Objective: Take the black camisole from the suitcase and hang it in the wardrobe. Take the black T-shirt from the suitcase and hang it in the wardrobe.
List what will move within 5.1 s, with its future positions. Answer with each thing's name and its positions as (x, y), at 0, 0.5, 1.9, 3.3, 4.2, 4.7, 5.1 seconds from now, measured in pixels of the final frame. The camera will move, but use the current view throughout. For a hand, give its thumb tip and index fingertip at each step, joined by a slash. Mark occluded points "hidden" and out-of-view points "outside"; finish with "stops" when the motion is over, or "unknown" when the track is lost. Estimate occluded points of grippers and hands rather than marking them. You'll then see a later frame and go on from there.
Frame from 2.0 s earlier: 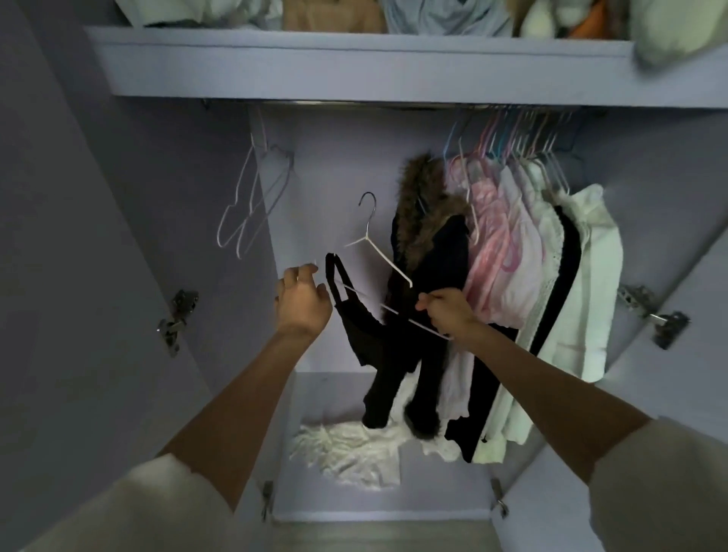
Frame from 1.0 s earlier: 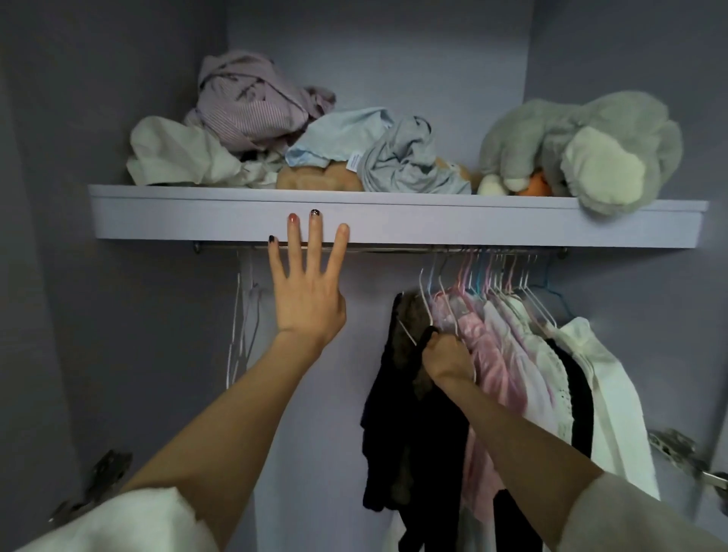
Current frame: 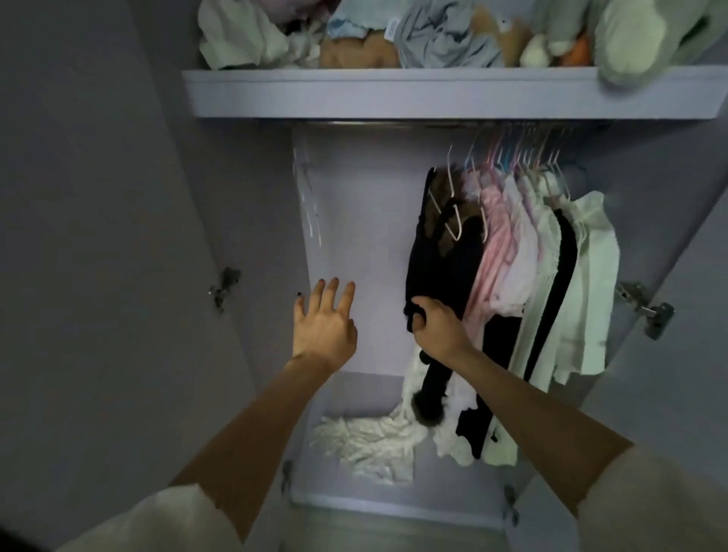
black T-shirt: hidden outside outside outside (391, 439) (288, 365) (268, 342)
left hand: (349, 314)/(348, 273) outside outside outside (316, 351)/(316, 354) (305, 275)/(314, 268) (260, 268)/(267, 274)
right hand: (417, 315)/(415, 298) outside outside outside (450, 292)/(435, 285) (314, 227)/(311, 230) (322, 236)/(319, 237)

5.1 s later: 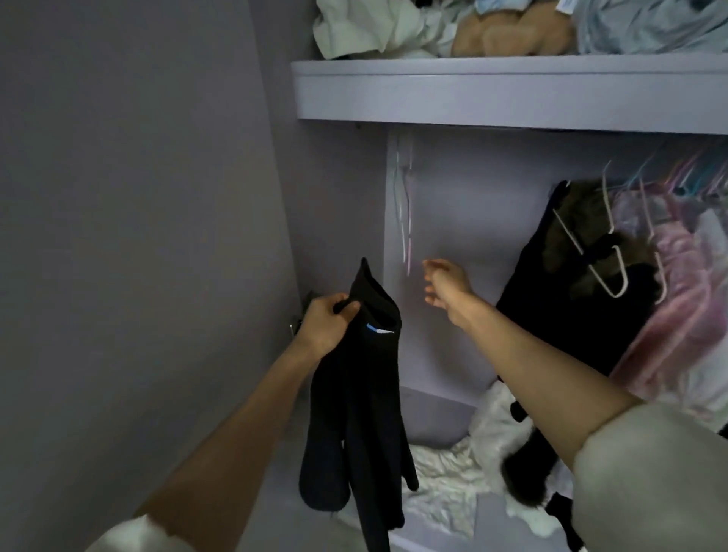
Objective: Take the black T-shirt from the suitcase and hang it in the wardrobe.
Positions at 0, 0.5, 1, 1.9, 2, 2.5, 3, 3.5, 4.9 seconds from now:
black T-shirt: (358, 404) (347, 366) (363, 419) (434, 504) (446, 500) (452, 540) (422, 509) (424, 466) (391, 497)
pink hanger: (408, 216) (416, 202) (458, 232) (456, 364) (462, 364) (488, 372) (489, 380) (521, 320) (421, 372)
left hand: (353, 301)/(359, 308) (349, 290)/(353, 294) (361, 327)/(370, 324) (441, 389)/(443, 402) (450, 388)/(451, 401) (484, 416)/(484, 415) (444, 389)/(451, 389) (342, 379)/(346, 371) (297, 347)/(310, 349)
right hand: (427, 266)/(421, 265) (418, 254)/(409, 252) (453, 301)/(446, 292) (528, 508)/(531, 512) (522, 490)/(514, 480) (540, 360)/(537, 376) (493, 357)/(486, 381) (584, 333)/(562, 347) (481, 358)/(476, 369)

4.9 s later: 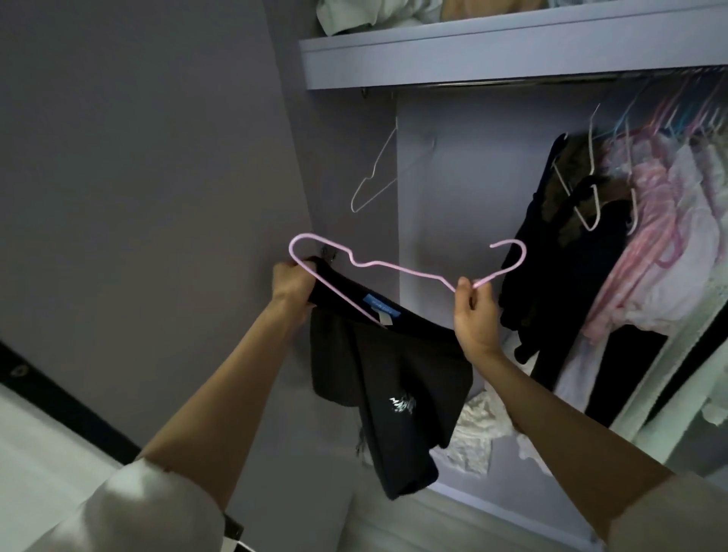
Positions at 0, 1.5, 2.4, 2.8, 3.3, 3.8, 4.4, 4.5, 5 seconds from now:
black T-shirt: (387, 381) (426, 406) (431, 387) (444, 399) (462, 392) (501, 305) (525, 260) (526, 265) (541, 267)
pink hanger: (415, 296) (483, 306) (461, 293) (463, 303) (488, 273) (521, 164) (569, 140) (583, 150) (583, 142)
left hand: (313, 272)/(322, 271) (414, 294)/(411, 295) (370, 293)/(372, 289) (362, 299)/(364, 297) (415, 286)/(412, 270) (441, 185)/(442, 146) (479, 123)/(485, 55) (475, 124)/(485, 55) (473, 138)/(489, 61)
right hand: (463, 279)/(459, 288) (492, 269)/(492, 280) (540, 323)/(541, 328) (543, 331)/(550, 337) (556, 317)/(556, 339) (544, 200)/(538, 220) (567, 175)/(565, 184) (578, 185)/(577, 191) (573, 197)/(580, 193)

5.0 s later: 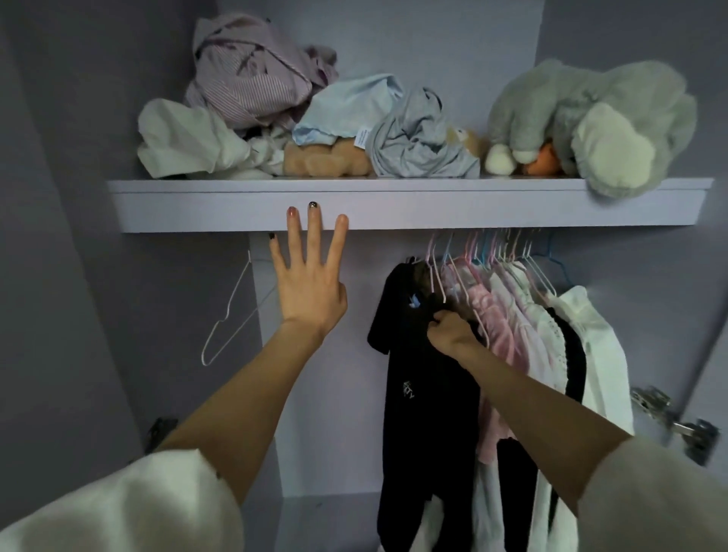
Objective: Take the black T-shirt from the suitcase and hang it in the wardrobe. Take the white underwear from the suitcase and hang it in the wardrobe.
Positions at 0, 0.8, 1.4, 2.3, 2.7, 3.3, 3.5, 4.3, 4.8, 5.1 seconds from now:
black T-shirt: (423, 398) (415, 380) stops
left hand: (333, 278)/(336, 212) outside unknown
right hand: (432, 324)/(435, 318) outside unknown

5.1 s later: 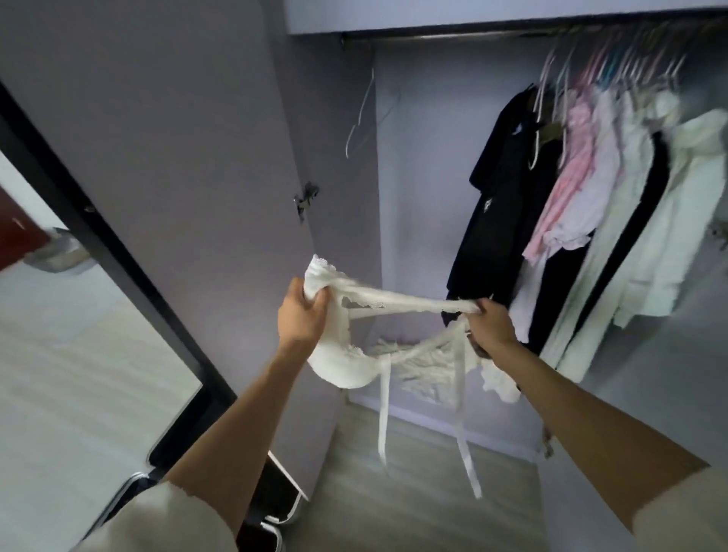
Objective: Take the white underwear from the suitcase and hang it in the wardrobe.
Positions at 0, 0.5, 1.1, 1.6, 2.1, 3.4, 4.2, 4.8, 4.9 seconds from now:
white lace underwear: (353, 330) (399, 328) (346, 288) (365, 245) (340, 250) (354, 254) (386, 257) (404, 300) (408, 302)
white wire hanger: (367, 114) (367, 114) (367, 114) (367, 114) (367, 114) (414, 194) (440, 264) (431, 261) (430, 261)
left hand: (322, 287)/(317, 291) (346, 297)/(356, 297) (311, 148)/(322, 160) (373, 239)/(358, 236) (331, 207)/(337, 206) (332, 201)/(341, 211) (379, 217)/(374, 220) (402, 227)/(410, 229) (401, 230)/(407, 237)
right hand: (470, 311)/(460, 312) (416, 203)/(404, 204) (439, 217)/(431, 220) (389, 142)/(384, 153) (367, 168)/(363, 164) (422, 232)/(415, 229) (454, 247)/(444, 264) (454, 224)/(449, 233) (456, 220)/(443, 234)

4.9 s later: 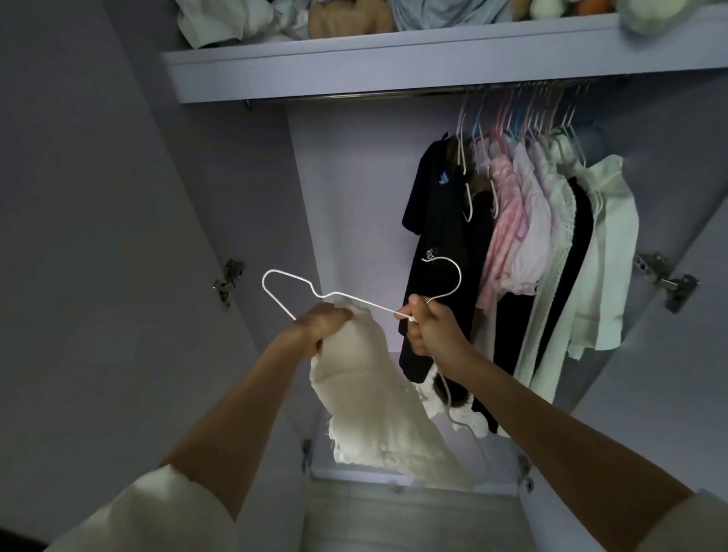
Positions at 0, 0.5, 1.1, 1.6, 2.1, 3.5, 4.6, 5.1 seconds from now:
white lace underwear: (373, 398) (373, 403) (380, 409) (375, 386) (387, 381) (407, 375) (388, 363) (372, 335)
white wire hanger: (390, 347) (404, 341) (393, 344) (411, 329) (413, 352) (406, 308) (359, 300) (355, 264)
left hand: (350, 314)/(357, 318) (341, 322)/(328, 315) (324, 313)/(311, 298) (327, 342)/(350, 346) (365, 288)/(372, 289) (358, 329)/(350, 322) (300, 291)/(318, 281) (321, 240)/(309, 212)
right hand: (410, 297)/(400, 318) (427, 288)/(416, 309) (418, 301)/(407, 311) (441, 289)/(436, 291) (432, 307)/(426, 316) (422, 255)/(411, 270) (423, 307)/(424, 321) (418, 290)/(406, 298)

